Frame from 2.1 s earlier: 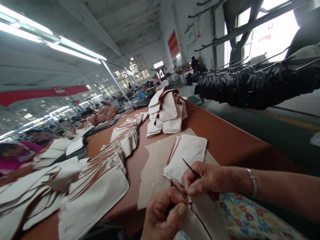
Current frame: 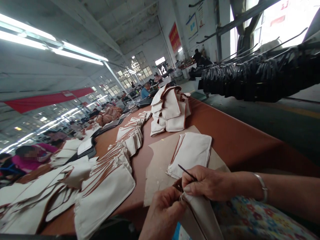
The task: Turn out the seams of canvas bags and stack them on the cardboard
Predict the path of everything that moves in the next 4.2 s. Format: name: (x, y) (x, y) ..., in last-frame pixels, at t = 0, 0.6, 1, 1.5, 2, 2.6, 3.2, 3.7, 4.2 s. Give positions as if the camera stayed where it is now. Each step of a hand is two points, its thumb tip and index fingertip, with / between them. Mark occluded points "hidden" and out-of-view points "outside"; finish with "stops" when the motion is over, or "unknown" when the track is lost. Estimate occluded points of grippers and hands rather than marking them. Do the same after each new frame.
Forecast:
cream canvas bag with brown trim: (199, 217) (201, 219) (201, 218) (202, 220) (202, 217) (204, 221) (201, 219) (205, 217) (210, 216)
slim dark metal thread snips: (188, 173) (187, 175) (188, 174) (184, 181) (193, 173) (194, 174) (203, 194) (204, 166) (200, 176)
left hand: (186, 204)/(185, 209) (186, 206)/(186, 207) (184, 201)/(184, 204) (187, 198)/(189, 205) (185, 194)/(186, 205) (189, 199)/(191, 209) (187, 190)/(190, 208) (196, 202)/(195, 213) (200, 219)/(186, 214)
right hand: (187, 194)/(191, 194) (192, 197)/(192, 196) (192, 195)/(191, 195) (193, 195)/(194, 194) (193, 194)/(195, 197) (198, 203)/(193, 198) (204, 200)/(200, 205) (199, 184)/(196, 190) (201, 203)/(205, 201)

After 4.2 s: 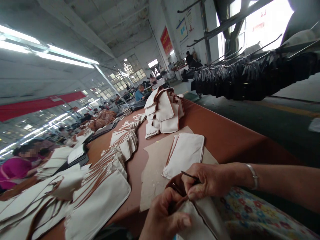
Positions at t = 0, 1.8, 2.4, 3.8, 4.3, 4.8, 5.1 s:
cream canvas bag with brown trim: (200, 215) (149, 103) stops
cream canvas bag with brown trim: (186, 154) (186, 154) (184, 160) (215, 195) outside (163, 235) (172, 234)
slim dark metal thread snips: (190, 176) (172, 108) (164, 161) (182, 138) (163, 186) (177, 175) (173, 183)
right hand: (192, 203)/(196, 200) (168, 109)/(170, 111) (170, 163)/(169, 161) (177, 158)/(173, 156) (146, 223)/(152, 212) (162, 196)/(165, 194) (173, 206)/(171, 199)

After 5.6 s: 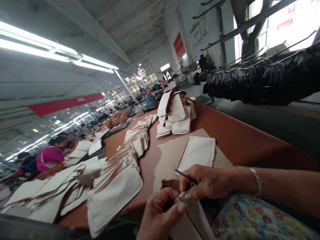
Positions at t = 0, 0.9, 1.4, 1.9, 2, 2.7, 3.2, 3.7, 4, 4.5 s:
cream canvas bag with brown trim: (190, 217) (200, 212) (201, 213) (205, 214) (208, 209) (213, 206) (209, 209) (210, 208) (206, 213) (196, 207)
slim dark metal thread snips: (186, 176) (190, 171) (201, 180) (209, 186) (202, 165) (202, 173) (199, 174) (188, 163) (184, 179) (195, 166)
left hand: (184, 204)/(180, 210) (191, 190)/(189, 204) (191, 195)/(186, 208) (197, 197)/(193, 210) (196, 197)/(193, 210) (198, 202)/(188, 212) (190, 210)/(182, 219) (188, 193)/(188, 201) (186, 203)/(187, 226) (179, 219)/(173, 208)
right hand: (188, 206)/(187, 199) (192, 198)/(190, 195) (197, 198)/(195, 200) (203, 195)/(198, 195) (197, 181)/(197, 189) (202, 198)/(210, 197) (202, 201)/(207, 199) (192, 190)/(183, 176) (186, 206)/(185, 198) (194, 179)/(196, 177)

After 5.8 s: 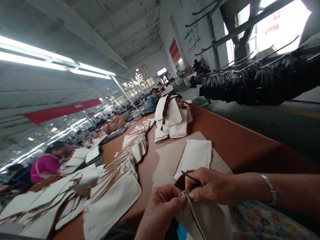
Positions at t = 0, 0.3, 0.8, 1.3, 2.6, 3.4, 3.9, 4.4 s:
cream canvas bag with brown trim: (201, 217) (203, 216) (204, 216) (207, 217) (204, 219) (212, 221) (213, 215) (206, 213)
slim dark metal thread snips: (191, 178) (192, 178) (194, 178) (190, 177) (198, 195) (199, 194) (198, 152) (190, 170)
left hand: (187, 199)/(182, 203) (188, 198)/(184, 203) (188, 200)/(186, 202) (189, 198)/(187, 202) (192, 200)/(188, 205) (196, 199)/(194, 207) (198, 199)/(193, 207) (190, 194)/(191, 200)
right hand: (192, 202)/(192, 200) (192, 201)/(193, 199) (192, 200)/(195, 198) (192, 197)/(193, 196) (217, 207)/(217, 210) (209, 209)/(218, 216) (196, 167)/(195, 166) (197, 192)/(194, 191)

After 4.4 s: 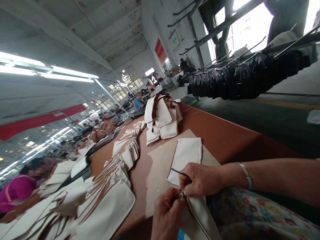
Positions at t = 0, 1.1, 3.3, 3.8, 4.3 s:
cream canvas bag with brown trim: (198, 217) (197, 220) (187, 210) (158, 134) (148, 106)
slim dark metal thread snips: (181, 173) (181, 171) (177, 179) hidden hidden
left hand: (181, 199)/(183, 205) (188, 200)/(182, 210) (177, 205)/(178, 220) unknown
right hand: (188, 195)/(185, 195) (189, 194)/(184, 194) (175, 205)/(174, 197) unknown

